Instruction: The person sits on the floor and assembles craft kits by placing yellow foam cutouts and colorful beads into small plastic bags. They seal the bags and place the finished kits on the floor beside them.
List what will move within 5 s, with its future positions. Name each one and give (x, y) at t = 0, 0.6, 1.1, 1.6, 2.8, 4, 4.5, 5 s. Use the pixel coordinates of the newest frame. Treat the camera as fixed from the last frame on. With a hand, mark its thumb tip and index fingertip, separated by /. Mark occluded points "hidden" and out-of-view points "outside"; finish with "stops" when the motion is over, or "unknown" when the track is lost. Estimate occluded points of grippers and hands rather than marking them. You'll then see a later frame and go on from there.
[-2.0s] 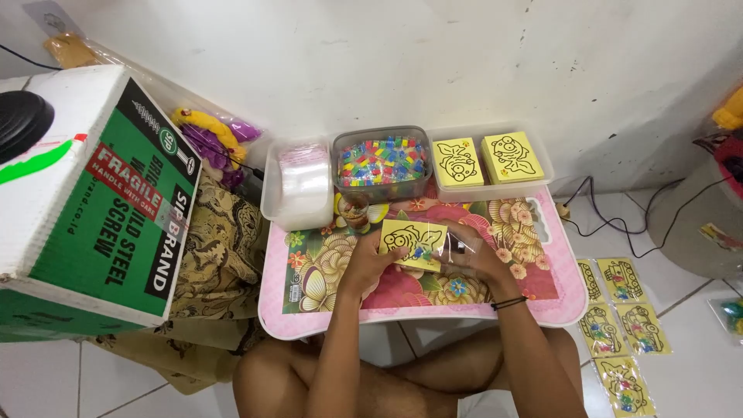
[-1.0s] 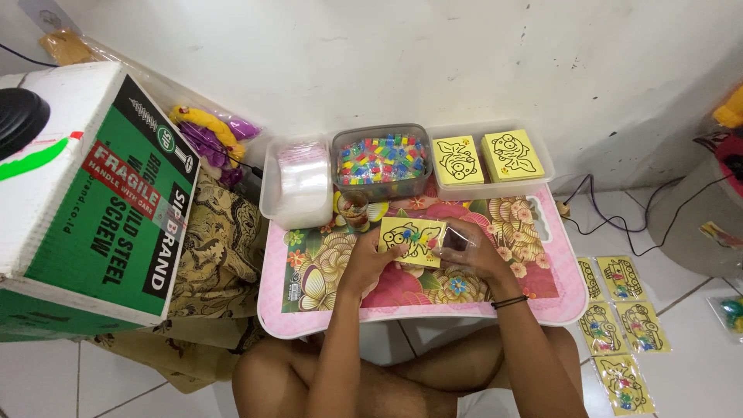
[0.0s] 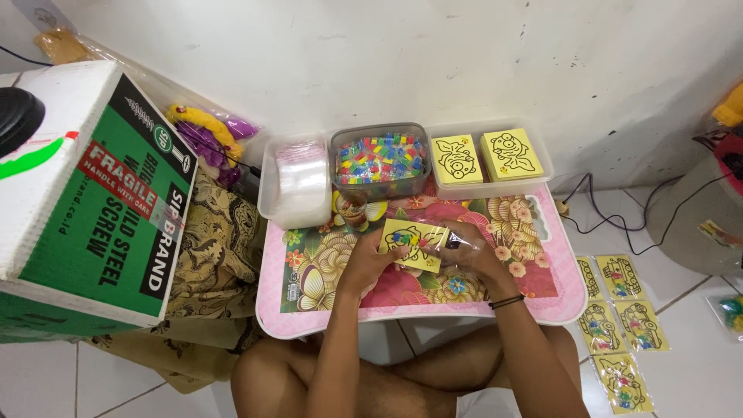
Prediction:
clear bag with yellow fish card and beads: (416, 245) (417, 247) (416, 245) (404, 227) (402, 223) (401, 224) (402, 225) (418, 230)
left hand: (406, 250)/(406, 238) (406, 251)/(408, 238) (405, 251)/(406, 238) (396, 236)/(393, 227) (395, 232)/(390, 225) (396, 234)/(394, 224) (399, 236)/(395, 225) (396, 230)/(396, 224)
right hand: (424, 252)/(429, 241) (434, 252)/(433, 236) (426, 247)/(427, 234) (462, 212)/(455, 223) (444, 225)/(439, 206) (431, 237)/(432, 223) (430, 243)/(428, 224) (446, 228)/(437, 213)

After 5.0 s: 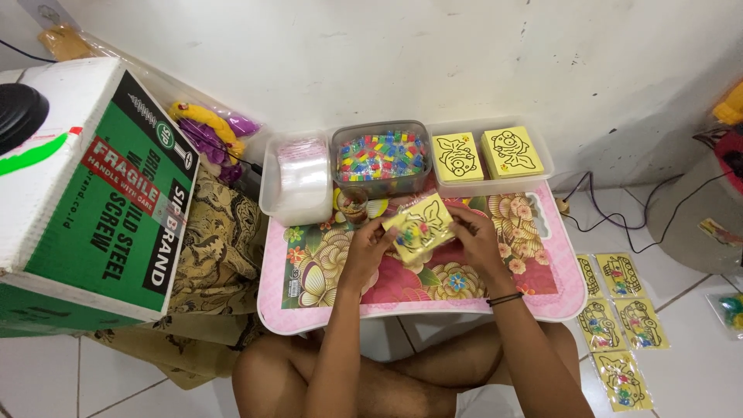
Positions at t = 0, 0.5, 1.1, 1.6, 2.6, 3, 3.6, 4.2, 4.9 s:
clear bag with yellow fish card and beads: (419, 228) (426, 258) (419, 244) (418, 238) (415, 236) (414, 237) (413, 228) stops
left hand: (397, 227)/(397, 221) (408, 245)/(407, 220) (398, 235)/(392, 211) (396, 232)/(397, 214) (406, 247)/(401, 214) (399, 247)/(402, 216) (398, 242)/(395, 212) stops
right hand: (447, 226)/(438, 211) (444, 235)/(431, 226) (442, 230)/(438, 214) (440, 257)/(423, 192) (440, 262)/(424, 211) (435, 260)/(421, 211) (440, 259)/(421, 198) (445, 256)/(429, 202) (441, 254)/(424, 207)

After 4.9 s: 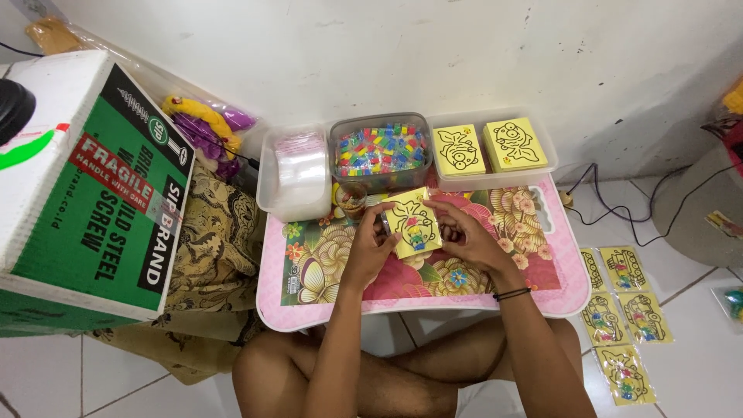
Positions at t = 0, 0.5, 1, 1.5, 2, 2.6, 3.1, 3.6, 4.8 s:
clear bag with yellow fish card and beads: (412, 223) (412, 223) (413, 224) (414, 225) (415, 225) (413, 223) (412, 222) (415, 224) (426, 249)
left hand: (399, 236)/(395, 206) (400, 237)/(396, 208) (401, 241)/(395, 207) (404, 242)/(397, 209) (403, 241)/(397, 209) (401, 235)/(397, 203) (399, 235)/(393, 202) (401, 235)/(391, 200) (397, 222)/(401, 232)
right hand: (442, 249)/(425, 202) (439, 248)/(425, 200) (430, 247)/(425, 201) (431, 241)/(430, 211) (427, 235)/(427, 218) (444, 241)/(430, 208) (436, 251)/(422, 200) (432, 233)/(440, 185) (440, 220)/(438, 216)

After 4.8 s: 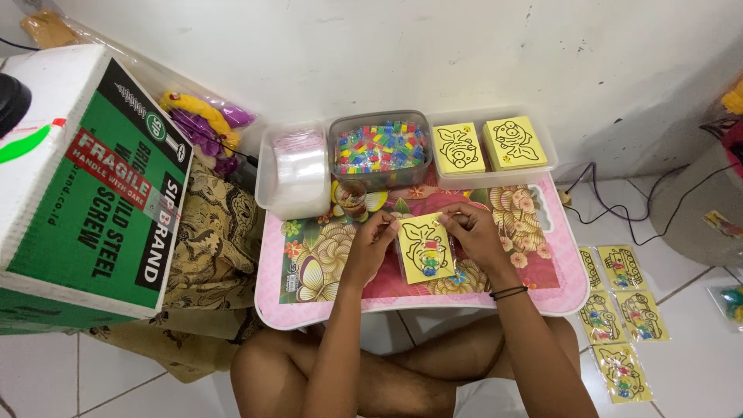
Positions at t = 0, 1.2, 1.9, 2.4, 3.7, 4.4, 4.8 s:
clear bag with yellow fish card and beads: (425, 247) (420, 243) (426, 233) (500, 208) (651, 310) (661, 332) (660, 337)
left hand: (396, 220)/(400, 230) (391, 215)/(396, 224) (395, 222)/(402, 227) (388, 223)/(393, 223) (361, 235)/(361, 237) (392, 221)/(390, 224) (395, 218)/(393, 221)
right hand: (440, 218)/(437, 215) (437, 225)/(440, 221) (446, 212)/(449, 215) (528, 192)/(523, 198) (668, 295)/(661, 299) (657, 332)/(666, 327) (649, 338)/(662, 334)

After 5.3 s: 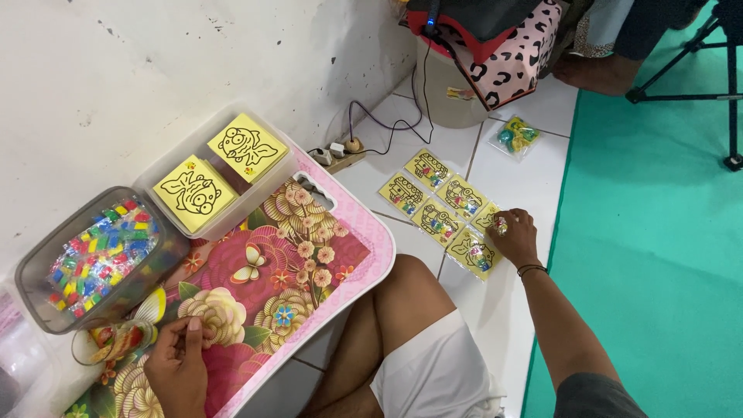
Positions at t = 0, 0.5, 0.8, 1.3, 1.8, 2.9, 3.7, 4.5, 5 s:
left hand: (196, 325)/(200, 323) (199, 324)/(202, 323) (200, 324)/(203, 322) (201, 322)/(205, 323) (201, 323)/(205, 321) (199, 323)/(202, 323) (203, 320)/(208, 318) (174, 303)/(194, 297) (171, 307)/(209, 295)
right hand: (490, 228)/(496, 218) (482, 241)/(487, 223) (470, 254)/(465, 237) (471, 253)/(469, 236) (471, 251)/(469, 234) (472, 253)/(471, 235) (460, 225)/(457, 208) (210, 290)/(218, 283) (227, 281)/(233, 272)

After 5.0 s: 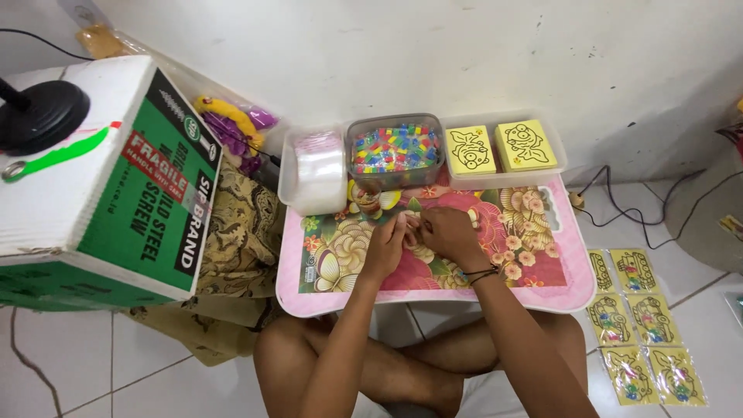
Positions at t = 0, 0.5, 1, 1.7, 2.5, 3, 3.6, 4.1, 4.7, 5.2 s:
empty clear plastic bag: hidden hidden hidden hidden (313, 191) (373, 198) (423, 224) (419, 220) (420, 228) (425, 224)
left hand: (401, 215)/(419, 225) (350, 172)/(349, 167) (311, 203)/(318, 196) (306, 210)/(315, 206) (306, 191)/(305, 196) (364, 189)/(370, 191) (403, 226)/(419, 226) (368, 230)/(381, 222) (404, 228)/(411, 233) (395, 226)/(400, 238)
right hand: (422, 228)/(427, 225) (420, 220)/(429, 220) (420, 223)/(435, 228) (421, 219)/(434, 228) (420, 219)/(433, 229) (429, 211)/(443, 230) (449, 212)/(443, 218) (450, 205)/(449, 206) (446, 209)/(446, 211) (452, 202)/(451, 208)

